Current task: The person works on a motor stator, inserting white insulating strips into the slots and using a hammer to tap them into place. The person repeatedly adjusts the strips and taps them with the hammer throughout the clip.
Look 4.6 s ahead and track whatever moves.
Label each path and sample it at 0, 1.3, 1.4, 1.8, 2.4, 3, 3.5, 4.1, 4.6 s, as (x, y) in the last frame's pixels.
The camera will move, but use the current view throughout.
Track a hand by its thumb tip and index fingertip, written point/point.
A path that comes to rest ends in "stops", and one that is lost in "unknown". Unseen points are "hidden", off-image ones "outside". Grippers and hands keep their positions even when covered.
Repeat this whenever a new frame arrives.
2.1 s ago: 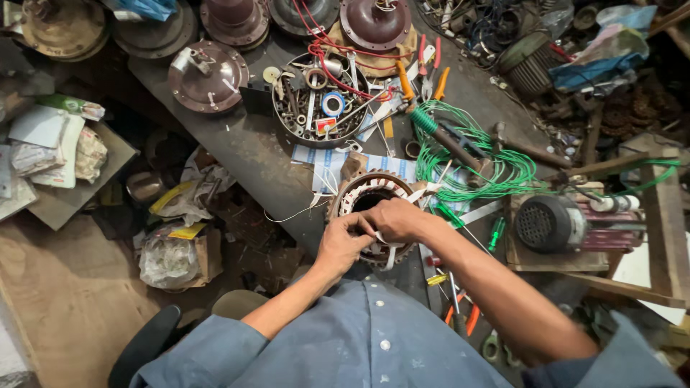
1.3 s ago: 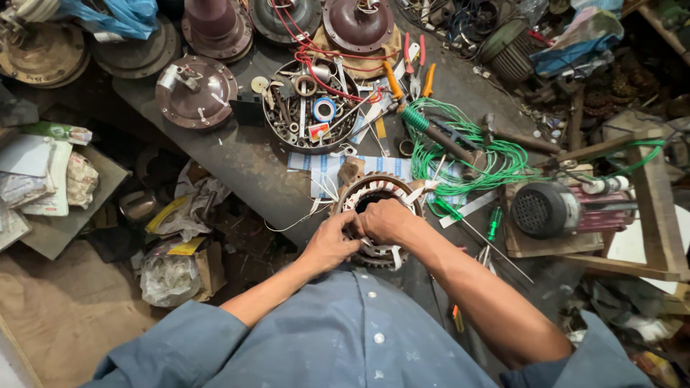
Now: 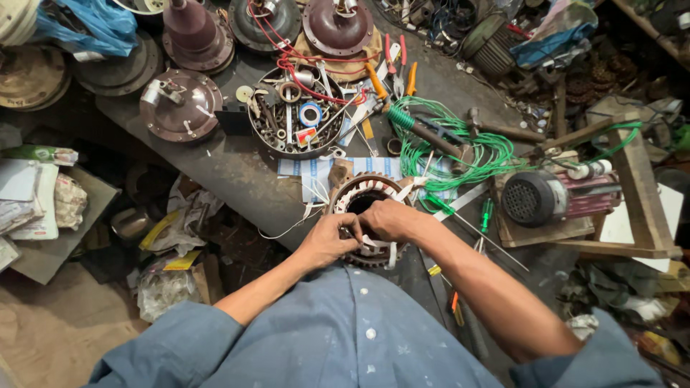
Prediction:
white insulating tape strip: (379, 246) (375, 239) (374, 239) (378, 236) (389, 240) (388, 239) (392, 238) stops
small red-headed mallet: hidden hidden hidden hidden (456, 283) (468, 277) (482, 283) stops
small yellow screwdriver: (436, 271) (436, 271) (436, 271) (436, 271) (436, 271) (428, 267) (420, 263) (404, 257) (411, 250)
left hand: (359, 243)/(357, 238) (363, 236)/(360, 234) (364, 236)/(360, 233) (363, 233)/(363, 229) (369, 229)/(373, 227) (369, 228)/(373, 226) (372, 227)/(376, 226) stops
right hand: (375, 229)/(371, 226) (379, 227)/(371, 222) (379, 226)/(370, 222) (377, 224)/(368, 215) (435, 276)/(437, 259) (441, 269)/(445, 259) (429, 273)/(436, 259) (408, 269)/(403, 251) (416, 254)/(421, 241)

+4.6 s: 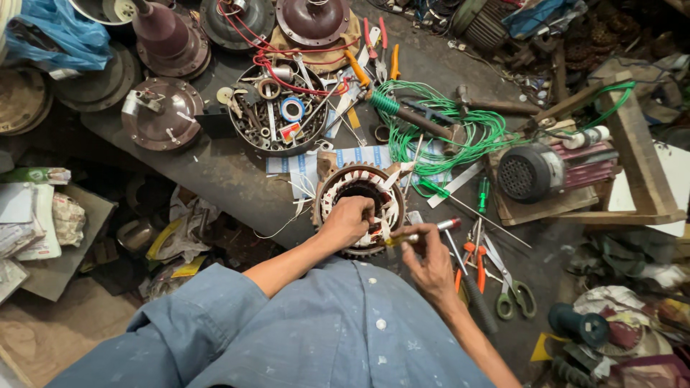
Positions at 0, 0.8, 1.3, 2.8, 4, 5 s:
white insulating tape strip: (383, 226) (385, 226) (381, 234) (404, 216) (385, 214) (379, 212)
small yellow screwdriver: (399, 240) (398, 237) (458, 245) hidden hidden (441, 265)
left hand: (364, 220)/(369, 217) (365, 221)/(369, 219) (368, 222)/(371, 218) (398, 216)/(405, 201) (377, 240)/(359, 192) (380, 250)/(381, 221)
right hand: (405, 244)/(409, 230) (423, 211)/(421, 208) (484, 216)/(477, 212) (393, 232)/(406, 216) (379, 217)/(388, 205) (384, 213)/(375, 189)

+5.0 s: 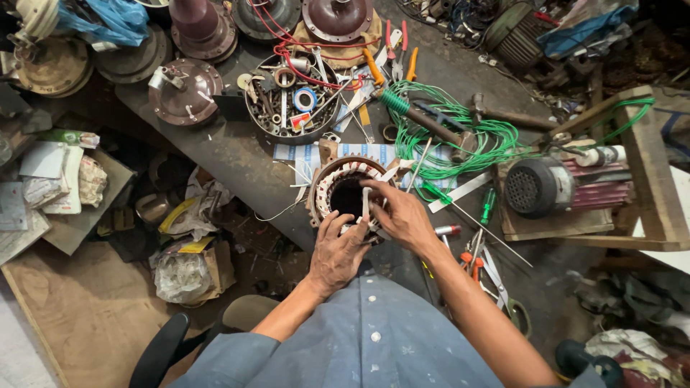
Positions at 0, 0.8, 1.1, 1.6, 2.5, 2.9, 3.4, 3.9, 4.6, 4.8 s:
white insulating tape strip: (365, 205) (391, 244) (383, 244) (384, 244) (390, 239) (382, 250) (405, 260) (373, 248) stops
left hand: (366, 247)/(367, 215) (366, 249)/(359, 211) (366, 253)/(357, 215) (366, 250)/(350, 208) (368, 251)/(350, 206) (369, 253)/(354, 209) (369, 255)/(350, 210) stops
right hand: (374, 210)/(369, 184) (422, 213)/(413, 207) (391, 257)/(400, 256) (394, 248)/(385, 255) (405, 251)/(402, 251) (389, 266)/(390, 267) (438, 254)/(426, 251) (401, 264)/(405, 242) (379, 264)/(379, 263) (380, 262)/(380, 264)

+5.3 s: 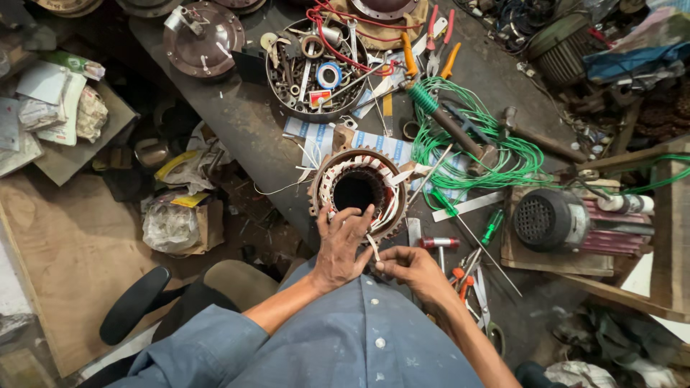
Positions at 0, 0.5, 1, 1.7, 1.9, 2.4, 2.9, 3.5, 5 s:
white insulating tape strip: (374, 249) (386, 252) (381, 256) (386, 249) (387, 248) (393, 245) (394, 244) (391, 235) (386, 253)
right hand: (379, 266)/(377, 263) (387, 261)/(392, 249) (383, 266)/(389, 256) (380, 256)/(379, 238) (375, 253)/(381, 237) (385, 245)/(390, 240) (392, 246)/(393, 233) (384, 237)/(381, 228) (381, 255)/(379, 238)

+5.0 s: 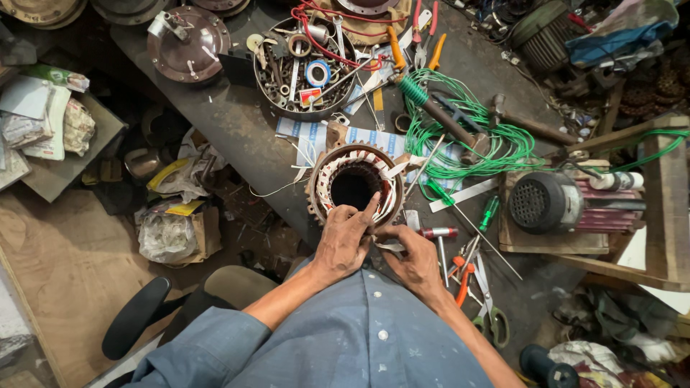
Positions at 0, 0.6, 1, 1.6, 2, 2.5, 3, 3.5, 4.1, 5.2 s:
motor stator with windings: (355, 189) (355, 189) (355, 189) (355, 189) (355, 192) (354, 189) (369, 168) (365, 173) stops
white insulating tape strip: (388, 246) (389, 236) (388, 227) (389, 211) (382, 205) (383, 199) (381, 208) (395, 230) (357, 225) (346, 225)
small red-headed mallet: (445, 278) (445, 278) (445, 278) (445, 278) (445, 278) (445, 278) (445, 278) (445, 278) (452, 268) (405, 259)
left hand: (367, 237)/(376, 194) (370, 234)/(375, 193) (372, 228)/(375, 188) (378, 231)/(372, 183) (343, 195)/(282, 156) (327, 192)/(292, 144) (365, 172)/(352, 108) (363, 227)/(376, 220) (355, 226)/(362, 227) (344, 223)/(348, 226)
right hand: (382, 249)/(380, 232) (387, 241)/(381, 226) (383, 230)/(380, 219) (386, 213)/(387, 205) (379, 208)/(380, 200) (380, 204)/(381, 198) (391, 214)/(392, 204) (424, 232)/(427, 220) (446, 272)/(459, 261) (397, 256)/(384, 224)

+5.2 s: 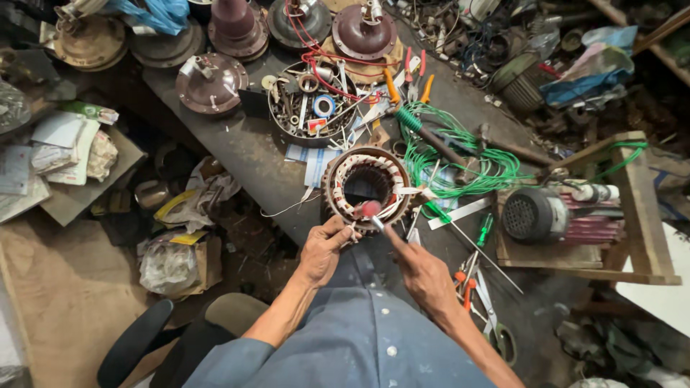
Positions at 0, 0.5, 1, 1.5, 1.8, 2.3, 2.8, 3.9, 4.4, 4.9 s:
white insulating tape strip: (353, 232) (356, 236) (356, 237) (347, 245) (344, 243) (351, 245) (351, 242) (347, 240) stops
small red-headed mallet: (408, 257) (415, 247) (419, 234) (411, 243) (406, 242) (405, 243) (397, 236) (405, 228) (405, 215) (403, 211)
left hand: (350, 231)/(354, 233) (352, 235)/(357, 241) (353, 237)/(359, 243) (348, 236)/(348, 243) (344, 235)/(343, 242) (346, 235)/(351, 241) (340, 236)/(348, 231) (336, 235)/(338, 238) stops
right hand: (400, 262)/(388, 229) (402, 242)/(399, 211) (406, 230)/(401, 201) (410, 266)/(385, 238) (410, 262)/(381, 239) (407, 260)/(378, 235) (397, 256)/(367, 224) (399, 238)/(394, 208) (398, 230)/(394, 198) (397, 232)/(393, 205)

